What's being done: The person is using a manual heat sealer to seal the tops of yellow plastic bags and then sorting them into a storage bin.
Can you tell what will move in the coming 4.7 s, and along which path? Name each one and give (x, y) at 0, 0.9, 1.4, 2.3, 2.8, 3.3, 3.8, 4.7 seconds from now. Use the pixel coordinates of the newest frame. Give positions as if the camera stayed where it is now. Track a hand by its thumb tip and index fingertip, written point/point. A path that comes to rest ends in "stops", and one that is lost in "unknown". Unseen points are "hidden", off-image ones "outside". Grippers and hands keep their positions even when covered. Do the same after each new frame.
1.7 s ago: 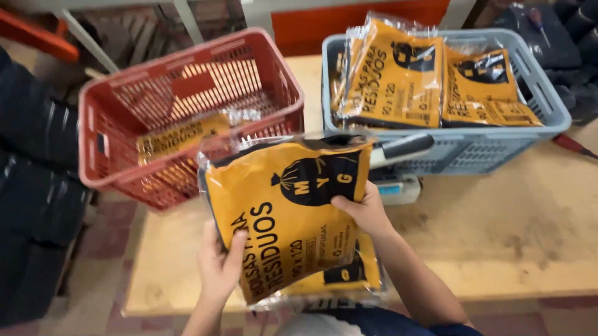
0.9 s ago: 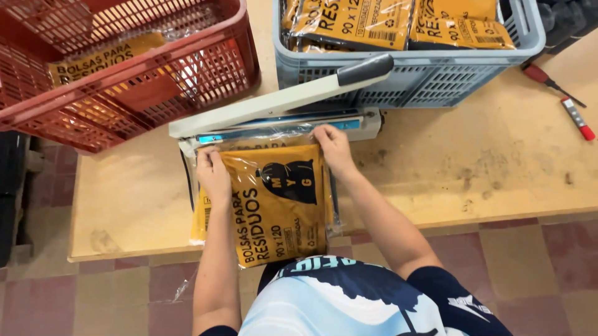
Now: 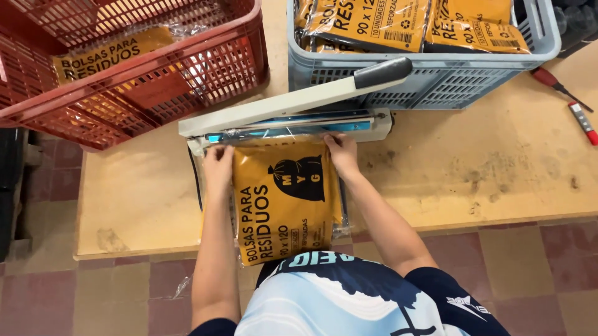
heat sealer with black-handled lever: (294, 101) (294, 101) (294, 101) (289, 120) (289, 121) (291, 121) (294, 117) (301, 98)
left hand: (234, 148)/(230, 148) (228, 138)/(228, 132) (229, 137)/(225, 131) (227, 143)/(220, 146) (250, 147)/(235, 150) (252, 149)/(233, 149) (252, 152)/(235, 151) (247, 199)/(236, 197)
right hand: (327, 133)/(324, 133) (322, 116)/(321, 115) (322, 114)/(324, 113) (286, 105)/(293, 110) (287, 107)/(291, 111) (289, 107)/(293, 111) (290, 104)/(293, 111) (282, 164)/(306, 159)

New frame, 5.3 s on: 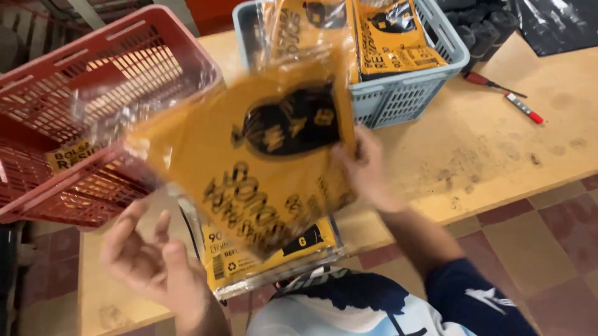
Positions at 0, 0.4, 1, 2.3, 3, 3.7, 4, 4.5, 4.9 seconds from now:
yellow pack of trash bags: (257, 154) (284, 111) (319, 56) stops
yellow pack of trash bags: (82, 154) (82, 154) (82, 154) (116, 157) (136, 151) (274, 233) (274, 234) (280, 230) (283, 226)
left hand: (172, 236)/(131, 230) (123, 265)/(111, 263) (84, 136)/(78, 130) (109, 122)/(118, 113) (32, 156)/outside (223, 196)/(226, 199) (213, 200)/(217, 200) (216, 194)/(218, 197) (218, 191)/(216, 188)

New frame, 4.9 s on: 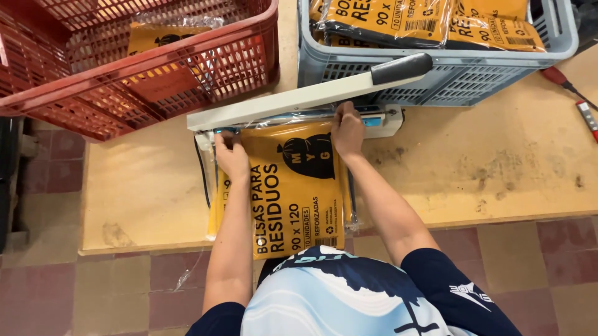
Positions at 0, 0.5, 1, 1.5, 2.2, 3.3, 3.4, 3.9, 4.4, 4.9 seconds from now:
yellow pack of trash bags: (294, 189) (294, 190) (293, 189) (294, 191) (294, 192) (293, 191) (291, 192) (287, 200) (280, 192) (325, 23)
heat sealer with black-handled lever: (308, 95) (308, 95) (303, 110) (298, 115) (300, 115) (318, 98) stops
left hand: (235, 138)/(234, 135) (236, 136)/(233, 128) (235, 137)/(228, 139) (246, 142)/(234, 143) (266, 152)/(253, 154) (262, 164)/(257, 158) (261, 177)/(256, 168) (224, 170)/(225, 167) (217, 169)/(214, 173) (136, 251)/(132, 251)
right hand: (337, 115)/(338, 113) (321, 115)/(319, 113) (296, 98)/(306, 104) (296, 103)/(300, 106) (299, 102)/(299, 105) (332, 128)/(339, 113) (333, 133)/(342, 125) (334, 141)/(330, 144) (313, 190)/(317, 173) (433, 49)/(438, 44)

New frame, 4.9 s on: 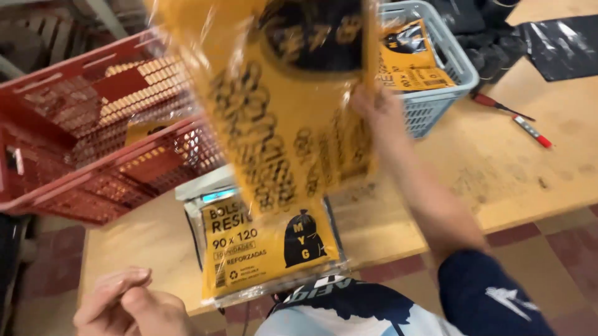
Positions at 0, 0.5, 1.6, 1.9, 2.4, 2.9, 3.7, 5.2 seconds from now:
yellow pack of trash bags: (280, 93) (344, 48) (350, 70) stops
yellow pack of trash bags: (159, 135) (159, 135) (163, 153) (159, 153) (158, 132) (7, 29) (267, 249) (281, 246)
left hand: (124, 286)/(120, 286) (116, 274)/(111, 275) (144, 157)/(124, 152) (139, 147)/(112, 149) (143, 121)/(137, 118) outside (227, 231)/(218, 232) (227, 205)/(225, 208)
right hand: (353, 96)/(357, 92) (294, 71)/(302, 50) (183, 156)/(177, 140) (185, 157)/(175, 140) (185, 156)/(178, 137) (151, 99)/(163, 65) (291, 212)/(291, 199) (309, 174)/(309, 172)

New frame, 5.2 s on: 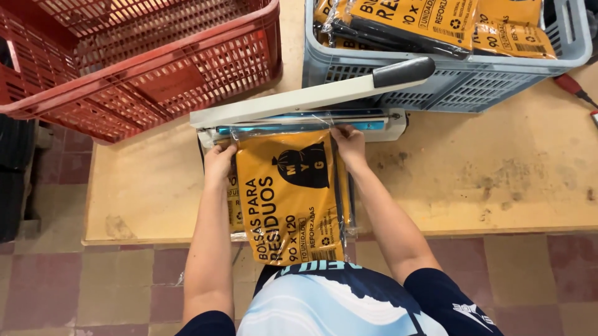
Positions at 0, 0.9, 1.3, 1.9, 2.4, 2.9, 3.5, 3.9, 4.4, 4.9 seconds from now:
yellow pack of trash bags: (288, 196) (297, 192) (297, 192) (295, 191) (295, 194) (295, 193) (298, 193) (302, 194) (292, 202) (273, 189)
heat sealer with black-handled lever: (312, 97) (312, 97) (312, 97) (305, 110) (301, 117) (302, 116) (305, 117) (314, 99) stops
left hand: (239, 144)/(236, 146) (241, 131)/(236, 131) (241, 131)/(239, 129) (241, 135)/(236, 142) (243, 135)/(234, 139) (264, 161)/(256, 160) (267, 160)/(246, 160) (267, 172)/(261, 165) (257, 201)/(248, 195) (225, 208)/(201, 199)
right hand: (334, 128)/(334, 125) (342, 126)/(345, 123) (345, 125)/(345, 117) (297, 99)/(309, 105) (300, 106)/(303, 109) (301, 105)/(304, 109) (303, 103)/(305, 110) (300, 80)/(296, 82) (306, 131)/(314, 140) (349, 167)/(357, 132)

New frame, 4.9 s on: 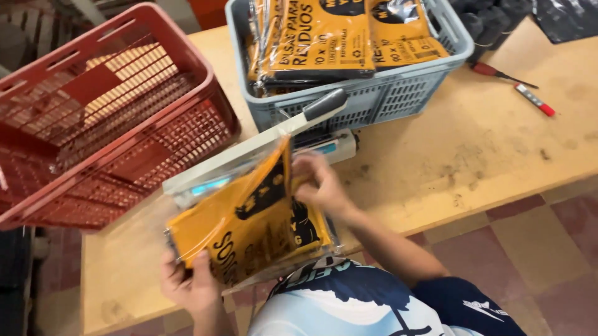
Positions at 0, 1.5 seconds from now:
yellow pack of trash bags: (238, 224) (375, 19)
left hand: (200, 254)/(177, 251) (207, 254)/(210, 253)
right hand: (298, 186)/(296, 154) (355, 55)/(360, 50)

